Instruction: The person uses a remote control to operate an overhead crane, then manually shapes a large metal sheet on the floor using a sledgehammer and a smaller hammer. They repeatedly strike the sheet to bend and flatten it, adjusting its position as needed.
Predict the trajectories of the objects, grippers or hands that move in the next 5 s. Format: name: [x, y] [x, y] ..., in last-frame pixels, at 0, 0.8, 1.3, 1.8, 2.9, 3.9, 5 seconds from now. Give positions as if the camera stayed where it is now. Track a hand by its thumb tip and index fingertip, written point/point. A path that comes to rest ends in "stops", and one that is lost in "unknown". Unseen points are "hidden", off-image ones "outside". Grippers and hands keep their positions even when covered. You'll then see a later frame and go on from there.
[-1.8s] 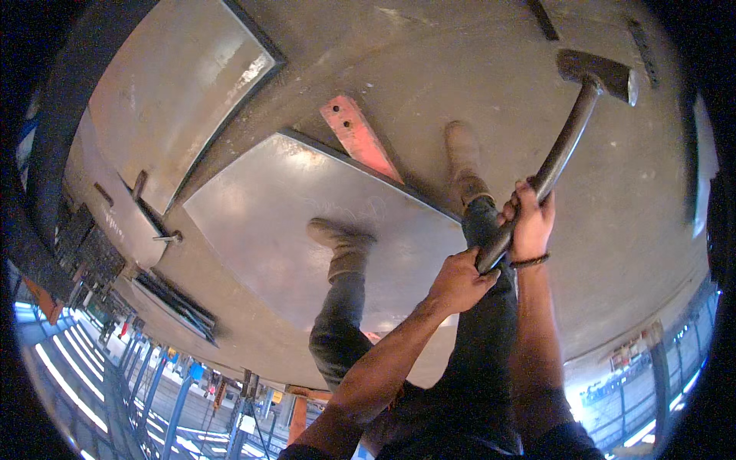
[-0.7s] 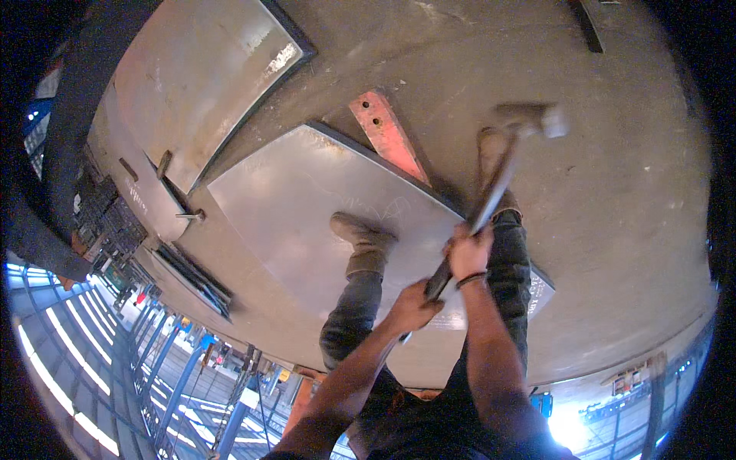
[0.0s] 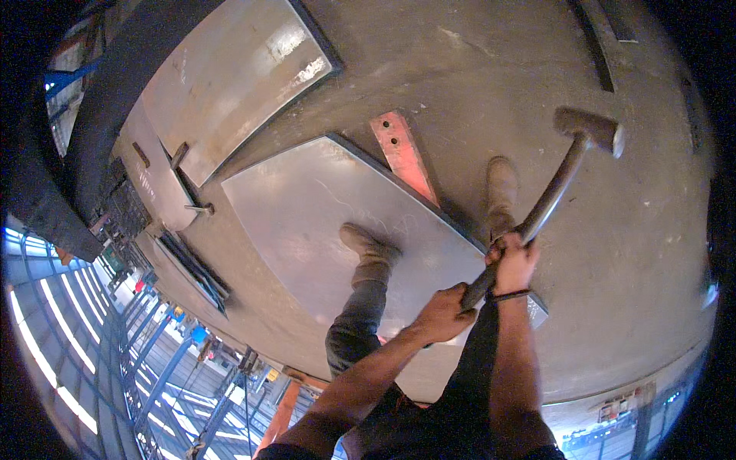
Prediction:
long-handled sledgehammer: [549, 200] [548, 223] [454, 231] [444, 249] [365, 261] [264, 283] [269, 279]
left hand: [470, 316]/[463, 301] [464, 325]/[459, 309] [446, 337]/[435, 326] [421, 329]/[413, 325] [362, 325]/[374, 335] [256, 307]/[258, 308] [266, 314]/[266, 318]
right hand: [503, 236]/[510, 235] [500, 254]/[503, 260] [437, 258]/[444, 259] [427, 263]/[431, 266] [397, 268]/[402, 273] [256, 260]/[259, 247] [231, 270]/[233, 265]

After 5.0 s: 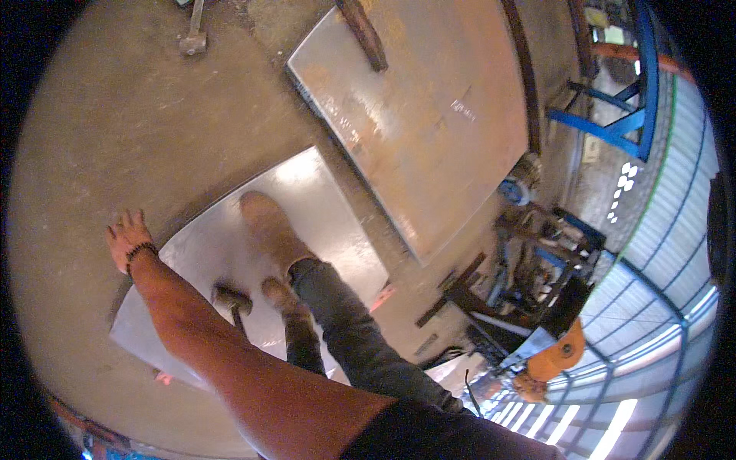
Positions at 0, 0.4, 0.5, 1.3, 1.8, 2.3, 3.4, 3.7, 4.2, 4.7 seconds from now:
long-handled sledgehammer: [238, 322] [240, 355] [241, 357] [361, 384] [431, 382] [373, 366] [386, 374] [412, 383] [371, 366] [382, 377]
left hand: [261, 390]/[260, 395] [235, 393]/[235, 399] [236, 390]/[236, 396] [357, 422]/[351, 421] [408, 400]/[402, 394] [374, 398]/[369, 401] [380, 406]/[376, 405] [399, 407]/[397, 400] [370, 395]/[366, 394] [386, 403]/[383, 405]
right hand: [157, 232]/[153, 212] [292, 278]/[292, 263] [344, 312]/[345, 300] [360, 386]/[346, 385] [427, 380]/[425, 379] [360, 372]/[358, 373] [378, 380]/[377, 381] [406, 387]/[404, 388] [363, 367]/[361, 369] [372, 374]/[364, 380]

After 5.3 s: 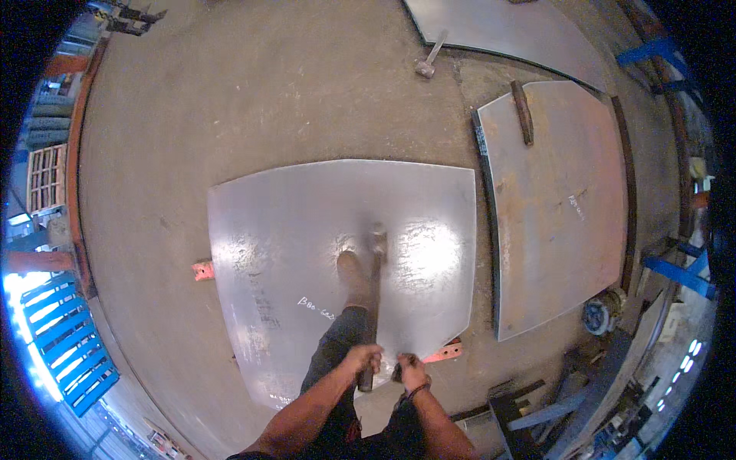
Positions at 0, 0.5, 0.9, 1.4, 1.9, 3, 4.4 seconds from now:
long-handled sledgehammer: [374, 299] [305, 256] [297, 268] [291, 275] [290, 273] [294, 283] [290, 283]
left hand: [379, 349]/[378, 355] [301, 304]/[297, 312] [281, 332]/[273, 334] [279, 330]/[271, 333] [277, 329]/[269, 334] [279, 341]/[271, 346] [273, 349]/[269, 351]
right hand: [402, 357]/[401, 360] [459, 242]/[465, 239] [448, 187]/[447, 172] [440, 184]/[438, 173] [437, 186]/[436, 171] [470, 188]/[467, 177] [476, 185]/[470, 178]

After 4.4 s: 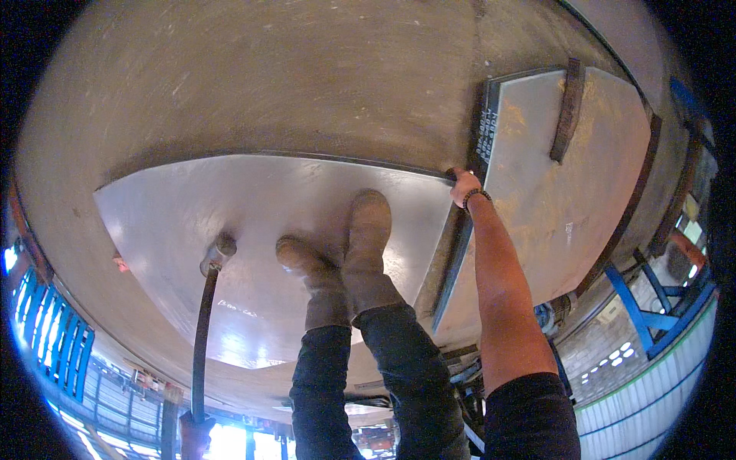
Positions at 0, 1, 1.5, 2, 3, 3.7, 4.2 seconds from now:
long-handled sledgehammer: [202, 322] [207, 330] [216, 327] [204, 321] [214, 330] [224, 327] [221, 329]
left hand: [208, 417]/[205, 416] [218, 416]/[212, 417] [232, 421]/[225, 420] [210, 421]/[204, 421] [229, 427]/[220, 425] [242, 431]/[241, 416] [229, 398]/[241, 398]
right hand: [458, 188]/[451, 171] [423, 197]/[423, 169] [394, 188]/[397, 162] [457, 193]/[449, 174] [335, 184]/[332, 160] [229, 168]/[230, 142] [228, 166]/[232, 140]

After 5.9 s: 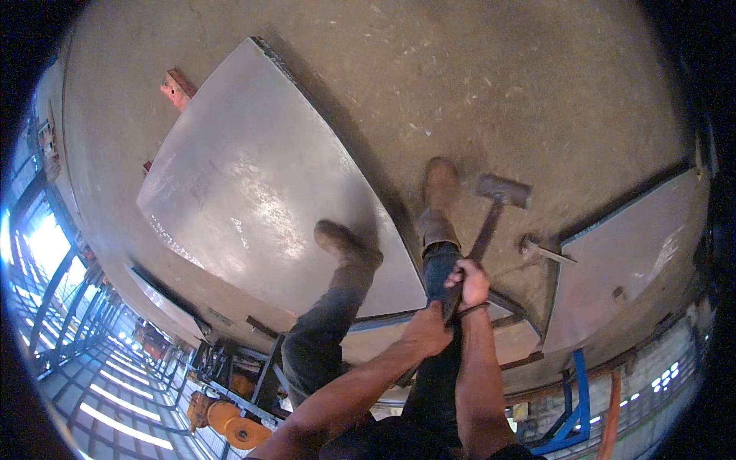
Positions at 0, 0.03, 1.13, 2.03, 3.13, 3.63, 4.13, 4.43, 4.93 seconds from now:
long-handled sledgehammer: [475, 255] [484, 250] [505, 199] [518, 181] [483, 111] outside [196, 49] [162, 46] [110, 29]
left hand: [443, 325]/[433, 310] [451, 324]/[441, 307] [371, 204]/[376, 182] [327, 122]/[311, 115] [253, 76]/[242, 66] [189, 14]/[224, 14] [162, 65]/[172, 68] [125, 50]/[137, 52] [75, 64]/[90, 61]
right hand: [457, 258]/[458, 262] [469, 256]/[470, 260] [494, 187]/[497, 195] [507, 182]/[511, 185] [475, 124]/[477, 126] outside [203, 68]/[222, 52] [169, 58]/[175, 58] [102, 43]/[109, 36]

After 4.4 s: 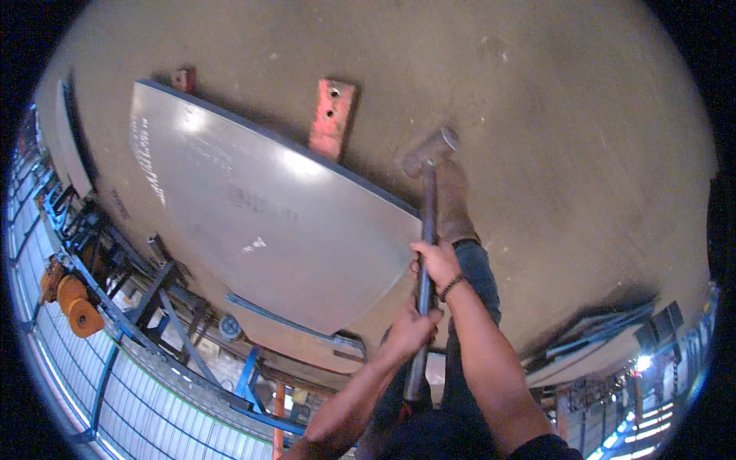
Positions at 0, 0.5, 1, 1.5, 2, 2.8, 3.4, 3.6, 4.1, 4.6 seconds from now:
long-handled sledgehammer: [429, 242] [486, 227] [290, 153] [382, 167] [416, 177] [450, 191] [294, 191] [337, 194] [511, 274] [417, 263]
left hand: [440, 310]/[435, 303] [450, 360]/[444, 338] [287, 213]/[290, 205] [307, 234]/[313, 208] [269, 143]/[275, 129] [355, 296]/[356, 284] [296, 253]/[298, 249] [314, 307]/[310, 296] [414, 369]/[405, 356] [416, 337]/[407, 332]
right hand: [414, 242]/[415, 250] [465, 230]/[472, 226] [281, 156]/[304, 146] [363, 183]/[373, 183] [396, 197]/[404, 197] [402, 204]/[413, 196] [296, 209]/[300, 208] [316, 217]/[320, 222] [503, 262]/[504, 266] [412, 255]/[415, 252]

